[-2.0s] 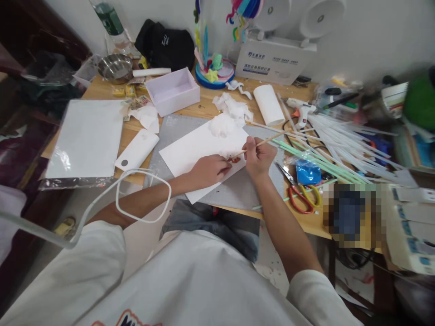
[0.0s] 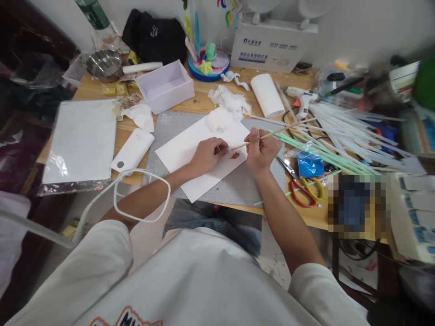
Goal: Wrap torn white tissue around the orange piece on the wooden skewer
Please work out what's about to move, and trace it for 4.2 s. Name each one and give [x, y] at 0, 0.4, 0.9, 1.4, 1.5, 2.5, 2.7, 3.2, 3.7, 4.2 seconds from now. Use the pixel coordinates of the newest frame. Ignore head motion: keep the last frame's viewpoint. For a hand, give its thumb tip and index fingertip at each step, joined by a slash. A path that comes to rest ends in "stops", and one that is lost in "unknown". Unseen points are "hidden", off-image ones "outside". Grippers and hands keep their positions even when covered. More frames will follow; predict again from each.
torn white tissue piece: hidden hidden hidden hidden hidden hidden hidden [232, 87] [218, 155] [226, 152]
left hand: [226, 151]/[227, 151] [228, 151]/[226, 150] [226, 150]/[228, 151] [227, 149]/[228, 150] [225, 146]/[229, 148] [230, 115]/[232, 113] [233, 108]/[236, 111] [232, 93]/[235, 96] [215, 150]/[214, 153] [226, 155]/[233, 154]
right hand: [255, 129]/[245, 143] [252, 137]/[244, 150] [246, 138]/[244, 154] [238, 139]/[242, 154] [237, 139]/[242, 155] [268, 126]/[250, 142] [269, 126]/[252, 141] [269, 125]/[252, 141] [247, 132]/[240, 151] [256, 130]/[245, 146]

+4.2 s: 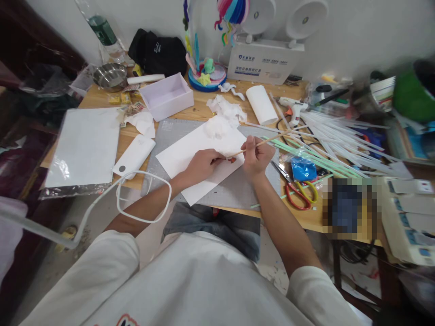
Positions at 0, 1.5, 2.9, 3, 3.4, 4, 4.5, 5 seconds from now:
wooden skewer: [254, 147] [254, 149] [235, 149] [232, 150] [251, 149] [252, 149] [250, 151] [250, 147]
torn white tissue piece: hidden hidden hidden hidden hidden hidden [212, 120] [215, 167]
left hand: [223, 160]/[231, 159] [223, 155]/[226, 157] [220, 151]/[223, 154] [220, 150]/[223, 153] [213, 132]/[218, 130] [211, 108]/[211, 107] [208, 121]/[207, 121] [213, 167]/[214, 168]
right hand: [250, 137]/[241, 151] [248, 141]/[240, 155] [222, 148]/[228, 159] [222, 149]/[226, 159] [250, 140]/[241, 153] [249, 139]/[240, 152] [249, 140]/[240, 154] [240, 141]/[236, 155]

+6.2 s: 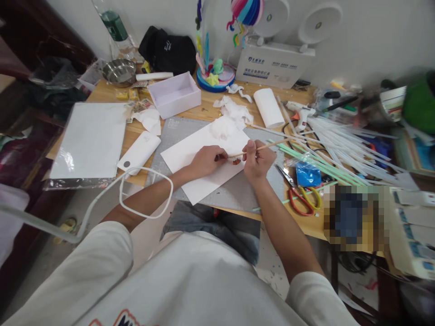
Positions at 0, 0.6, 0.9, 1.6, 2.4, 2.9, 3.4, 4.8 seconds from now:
torn white tissue piece: hidden hidden hidden hidden hidden [217, 112] [224, 167] [230, 159]
left hand: [225, 160]/[227, 161] [226, 158]/[227, 160] [223, 157]/[227, 158] [223, 159]/[227, 152] [219, 109]/[218, 110] [214, 113]/[212, 114] [221, 172]/[221, 172] [225, 159]/[226, 160]
right hand: [251, 141]/[243, 154] [240, 148]/[241, 162] [237, 149]/[239, 162] [256, 140]/[246, 155] [258, 139]/[248, 154] [258, 140]/[248, 156] [246, 141]/[240, 153] [243, 152]/[241, 164]

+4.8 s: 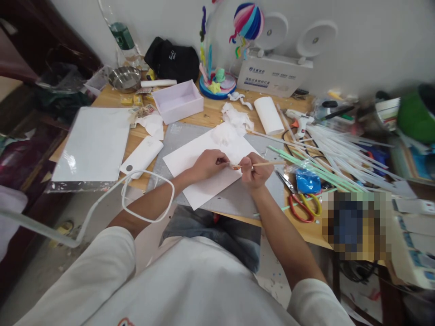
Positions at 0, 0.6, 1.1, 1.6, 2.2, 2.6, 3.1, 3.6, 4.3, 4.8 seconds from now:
wooden skewer: [258, 164] [241, 155] [259, 158] [260, 155] [260, 154] [264, 156] [267, 156] [263, 153] [263, 153] [266, 152]
left hand: [226, 164]/[227, 166] [224, 161]/[225, 163] [219, 166]/[223, 163] [228, 171]/[224, 165] [229, 166]/[226, 165] [232, 164]/[229, 160] [236, 165]/[235, 156] [234, 160]/[234, 159] [237, 163]/[234, 159] [236, 160]/[234, 158]
right hand: [244, 158]/[242, 170] [229, 154]/[234, 166] [255, 150]/[247, 164] [250, 149]/[244, 163] [255, 146]/[247, 160] [259, 146]/[249, 160] [265, 146]/[253, 158] [260, 144]/[250, 157] [262, 143]/[252, 156] [265, 142]/[253, 155]

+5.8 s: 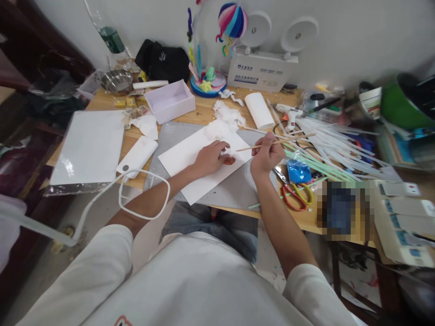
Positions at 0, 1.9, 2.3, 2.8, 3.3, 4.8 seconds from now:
wooden skewer: [265, 145] [273, 147] [271, 146] [270, 147] [252, 153] [250, 156]
torn white tissue piece: hidden [224, 93] [223, 94] [218, 92] [221, 173] [220, 161]
left hand: [227, 155]/[229, 149] [214, 99]/[216, 103] [218, 93]/[216, 96] [214, 94]/[215, 96] [217, 176]/[218, 175] [219, 162]/[218, 163]
right hand: [272, 131]/[255, 143] [270, 132]/[257, 134] [266, 134]/[254, 134] [266, 133]/[253, 134] [246, 145]/[245, 158] [235, 152]/[236, 164]

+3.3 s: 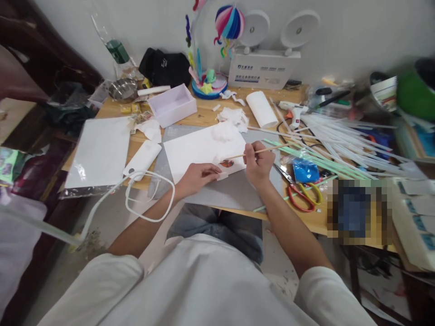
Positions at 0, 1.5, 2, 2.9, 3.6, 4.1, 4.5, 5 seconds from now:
wooden skewer: [253, 153] [251, 157] [223, 149] [266, 146] [256, 143] [254, 138] [251, 141] [249, 155]
torn white tissue piece: [222, 175] [222, 162] hidden hidden hidden hidden hidden hidden
torn white tissue piece: [217, 107] [217, 107] [217, 107] [215, 105] [236, 145] [232, 146] [229, 150] [216, 158]
left hand: [218, 177]/[220, 177] [221, 163]/[221, 164] [211, 174]/[213, 171] [212, 107]/[217, 108] [238, 145]/[232, 144] [237, 154]/[236, 138] [229, 150]/[232, 142] [217, 161]/[217, 160]
right hand: [247, 145]/[246, 158] [235, 153]/[238, 165] [213, 151]/[219, 158] [267, 134]/[257, 150] [237, 142]/[238, 144] [232, 147]/[235, 152] [228, 149]/[231, 153] [254, 135]/[238, 150]

